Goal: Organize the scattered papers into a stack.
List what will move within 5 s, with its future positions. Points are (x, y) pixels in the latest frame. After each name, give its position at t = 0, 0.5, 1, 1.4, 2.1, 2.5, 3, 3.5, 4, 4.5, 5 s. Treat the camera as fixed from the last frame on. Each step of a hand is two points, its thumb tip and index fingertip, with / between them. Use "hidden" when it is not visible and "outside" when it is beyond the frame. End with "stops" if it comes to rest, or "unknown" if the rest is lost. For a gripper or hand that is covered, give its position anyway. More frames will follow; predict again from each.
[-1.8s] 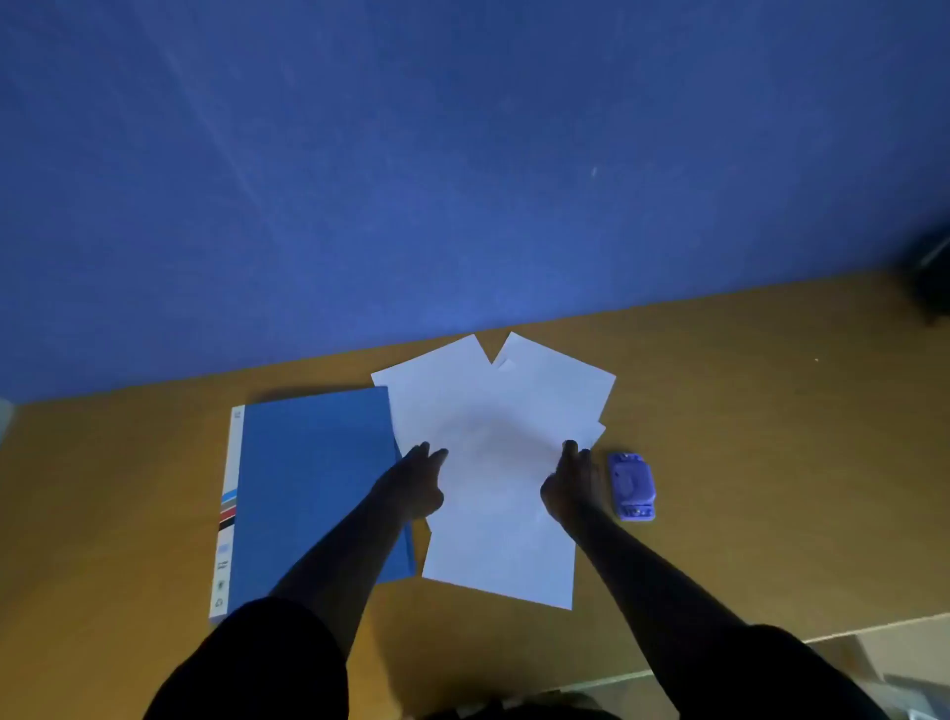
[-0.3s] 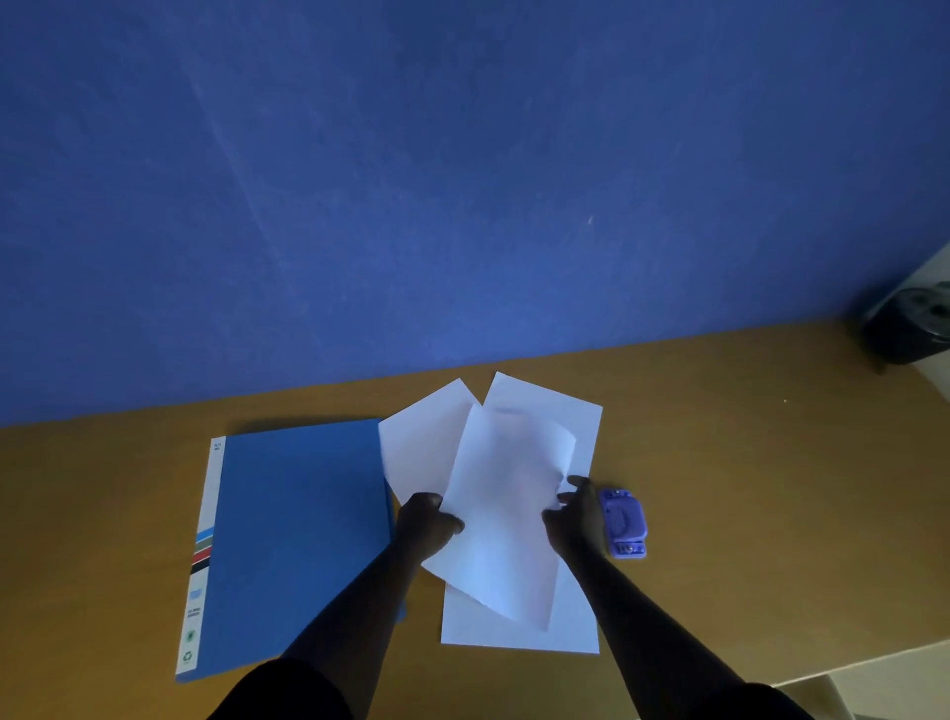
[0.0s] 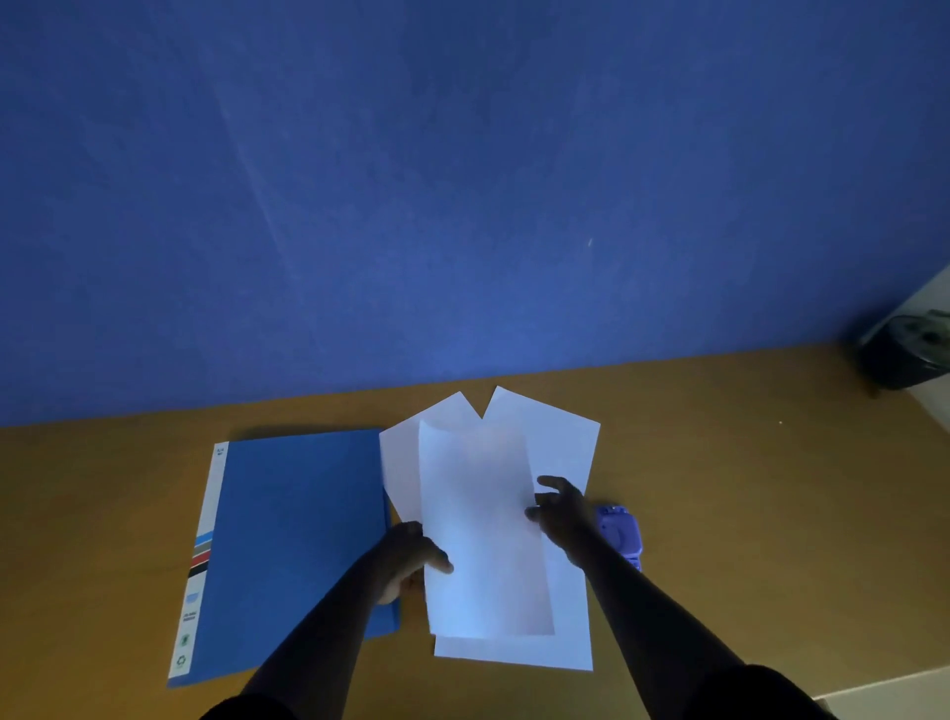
white paper sheet: (482, 531) (429, 523) (366, 546) (365, 557) (363, 563) (377, 563) (381, 563) (379, 545) (363, 528) (402, 519) (417, 536)
white paper sheet: (430, 453) (430, 453) (430, 453) (474, 511) (490, 530) (500, 521) (522, 524) (484, 529) (319, 646) (372, 602) (444, 561)
left hand: (452, 577)/(437, 552) (378, 525)/(380, 516) (317, 554)/(305, 555) (316, 557)/(310, 553) (317, 558)/(306, 553) (331, 560)/(323, 552) (335, 564)/(328, 554) (336, 548)/(328, 529) (346, 518)/(354, 505) (355, 516)/(353, 491) (377, 527)/(375, 503)
right hand: (533, 520)/(537, 487) (506, 487)/(497, 475) (502, 496)/(533, 467) (529, 503)/(555, 483) (538, 505)/(564, 480) (539, 503)/(561, 481) (551, 491)/(561, 473) (570, 466)/(564, 460) (485, 512)/(486, 511) (484, 526)/(498, 505) (522, 577)/(554, 528)

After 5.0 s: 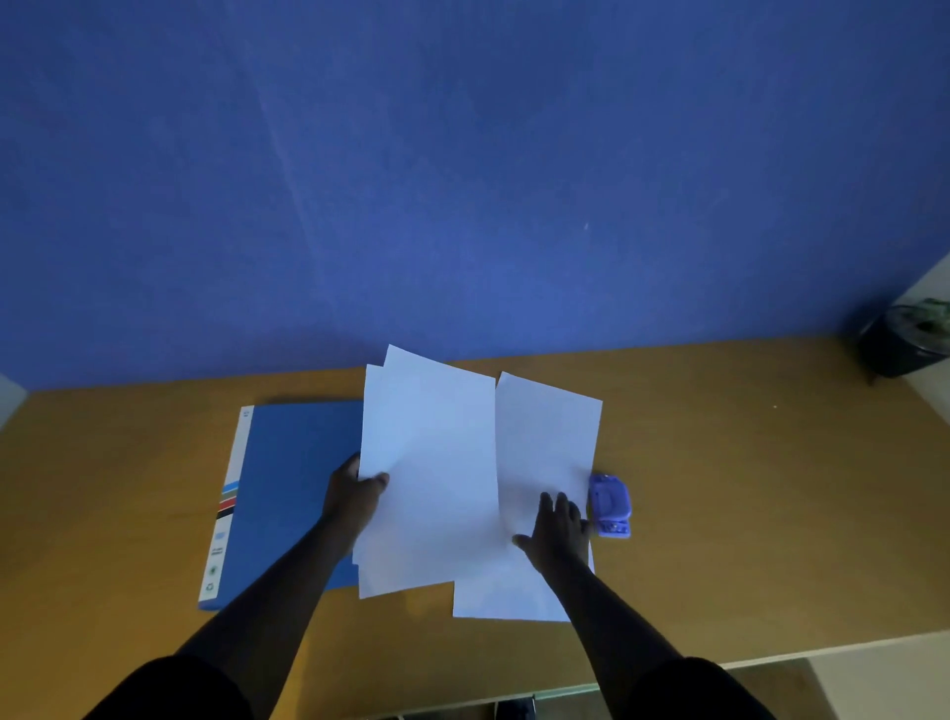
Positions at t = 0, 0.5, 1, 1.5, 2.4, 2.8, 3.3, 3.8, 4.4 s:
white paper sheet: (420, 487) (400, 491) (380, 484) hidden hidden hidden hidden hidden hidden
white paper sheet: (433, 463) (413, 468) (389, 466) (393, 460) hidden hidden hidden hidden hidden
white paper sheet: (522, 534) (511, 522) (511, 490) (477, 459) (440, 458) (440, 427) (428, 429) (419, 427) (386, 440)
white paper sheet: (543, 442) (543, 442) (543, 442) (543, 442) (543, 442) (542, 441) (538, 435) (527, 435) (498, 414)
left hand: (384, 476)/(383, 457) (364, 482)/(362, 465) (343, 480)/(339, 463) (352, 480)/(352, 456) (399, 459)/(397, 435) (402, 436)/(396, 416) (392, 439)/(385, 421) (382, 435)/(371, 418) (353, 449)/(345, 427)
right hand: (516, 533)/(549, 492) (521, 521)/(567, 498) (540, 471)/(550, 462) (510, 401)/(508, 392) (485, 445)/(494, 436) (555, 434)/(581, 423) (551, 434)/(599, 429) (548, 427)/(565, 420) (537, 380)/(543, 377)

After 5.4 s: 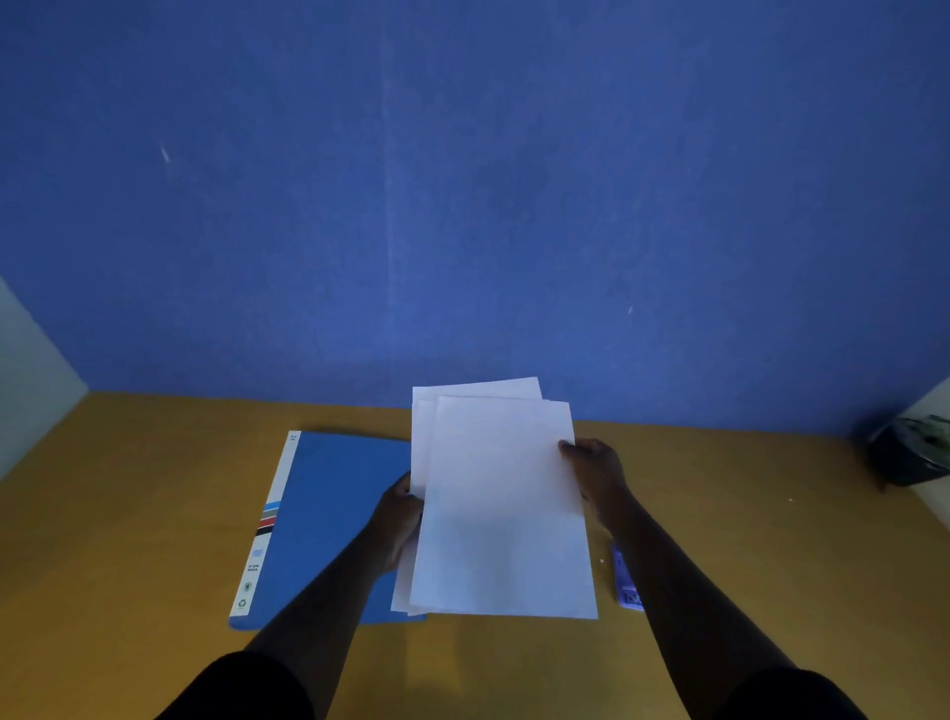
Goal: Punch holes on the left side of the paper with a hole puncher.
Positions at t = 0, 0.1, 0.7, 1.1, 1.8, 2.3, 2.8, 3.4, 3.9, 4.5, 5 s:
white paper sheet: (503, 508) (509, 515) (522, 473) (530, 480) (539, 472) (524, 464) (499, 451) (517, 454) (523, 456) (540, 468) (544, 476)
left hand: (445, 503)/(451, 480) (451, 508)/(456, 484) (461, 491)/(458, 499) (473, 484)/(465, 477) (484, 464)/(482, 457) (469, 461)/(465, 455) (446, 463)/(433, 465) (428, 459)/(417, 446) (452, 480)/(448, 473) (466, 482)/(454, 487) (472, 499)/(459, 486)
right hand: (559, 444)/(560, 452) (553, 452)/(553, 464) (558, 477)/(562, 462) (555, 483)/(559, 475) (562, 473)/(562, 466) (557, 481)/(556, 477) (561, 477)/(559, 461) (562, 482)/(564, 467) (569, 489)/(578, 482) (584, 501)/(589, 492) (584, 511)/(591, 498)

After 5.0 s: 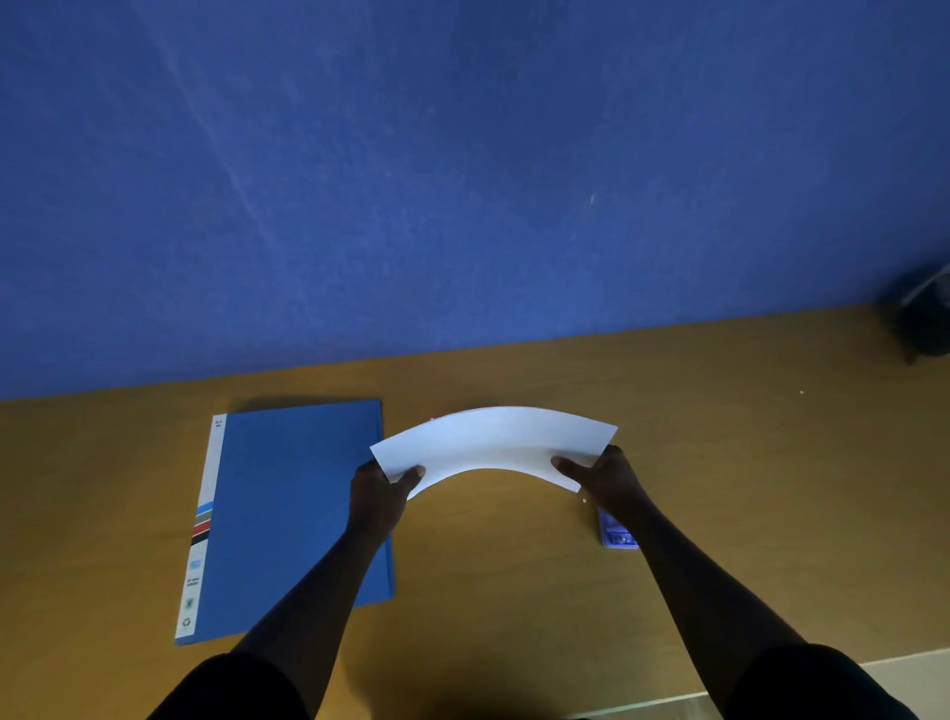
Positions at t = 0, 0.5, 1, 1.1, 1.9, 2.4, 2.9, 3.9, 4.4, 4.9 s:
white paper sheet: (496, 441) (490, 454) (488, 428) (487, 428) (482, 451) (481, 450) (476, 454) (442, 445) (427, 446) (426, 450)
purple hole punch: (617, 524) (617, 524) (617, 524) (617, 524) (617, 524) (617, 524) (617, 524) (539, 527) (495, 532) (489, 526)
left hand: (422, 471)/(407, 456) (419, 471)/(413, 456) (414, 470)/(399, 456) (416, 472)/(399, 458) (409, 460)/(404, 446) (417, 479)/(410, 458) (415, 480)/(403, 461) (390, 482)/(377, 469) (377, 487)/(364, 476) (375, 495)/(362, 483)
right hand: (554, 464)/(562, 446) (558, 447)/(561, 443) (549, 447)/(552, 440) (548, 450)/(553, 442) (555, 431)/(558, 427) (555, 430)/(555, 420) (603, 456)/(600, 452) (537, 519)/(538, 516) (498, 526)/(497, 515) (490, 515)/(494, 504)

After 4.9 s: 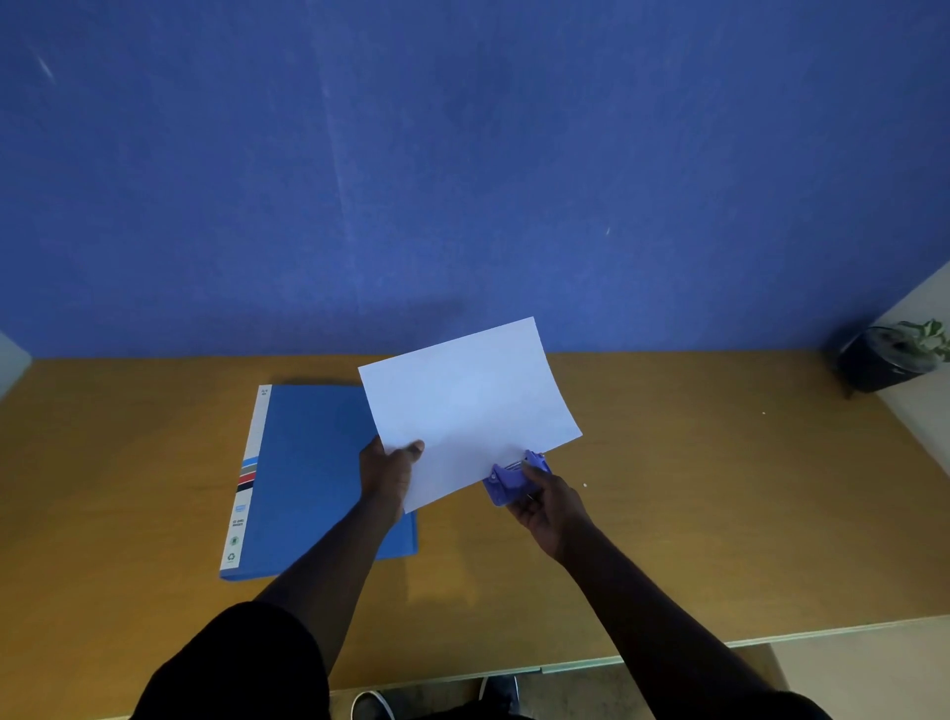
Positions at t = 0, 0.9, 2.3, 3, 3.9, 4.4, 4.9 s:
purple hole punch: (517, 478) (511, 472) (510, 467) (511, 465) (518, 471) (578, 517) (591, 509)
right hand: (519, 466)/(518, 465) (515, 465)/(512, 463) (513, 466)/(512, 458) (512, 475)/(511, 462) (525, 470)/(517, 463) (580, 507)/(577, 505) (595, 496)/(601, 510)

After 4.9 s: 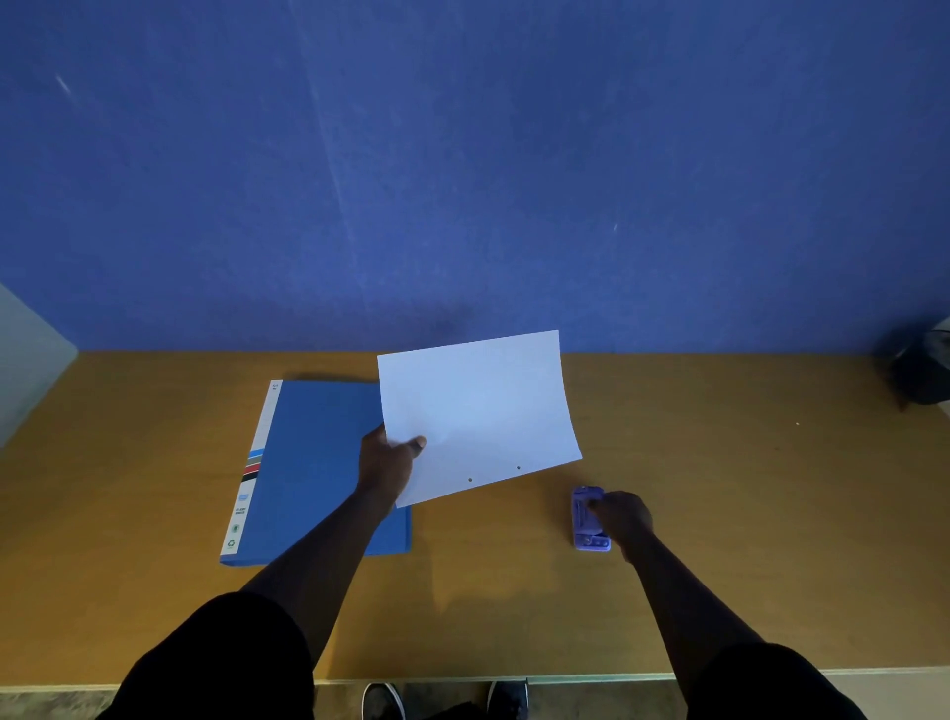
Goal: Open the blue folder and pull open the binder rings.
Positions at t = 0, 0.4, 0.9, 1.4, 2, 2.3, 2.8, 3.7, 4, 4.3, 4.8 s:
white paper sheet: (478, 414) (477, 418) (477, 438) (500, 408) (493, 441) (497, 444) stops
blue ring binder folder: (322, 469) (322, 469) (322, 469) (322, 469) (322, 469) (322, 469) (322, 469) (322, 469) (329, 469) (334, 460) (360, 444)
left hand: (423, 439)/(418, 423) (418, 431)/(412, 417) (426, 418)/(424, 398) (427, 389)/(411, 383) (437, 449)/(437, 444) (440, 451)/(444, 445) (419, 450)/(419, 461) (313, 564)/(332, 489) (303, 546)/(329, 493) (311, 545)/(332, 482) (330, 519)/(342, 455)
right hand: (594, 505)/(598, 520) (597, 457)/(603, 444) (523, 394)/(524, 389) (556, 388)/(567, 402) (536, 427)/(538, 434) (542, 429)/(549, 436) (554, 422)/(551, 421) (398, 507)/(411, 491) (397, 501)/(407, 505) (404, 491)/(397, 495) (441, 489)/(437, 485)

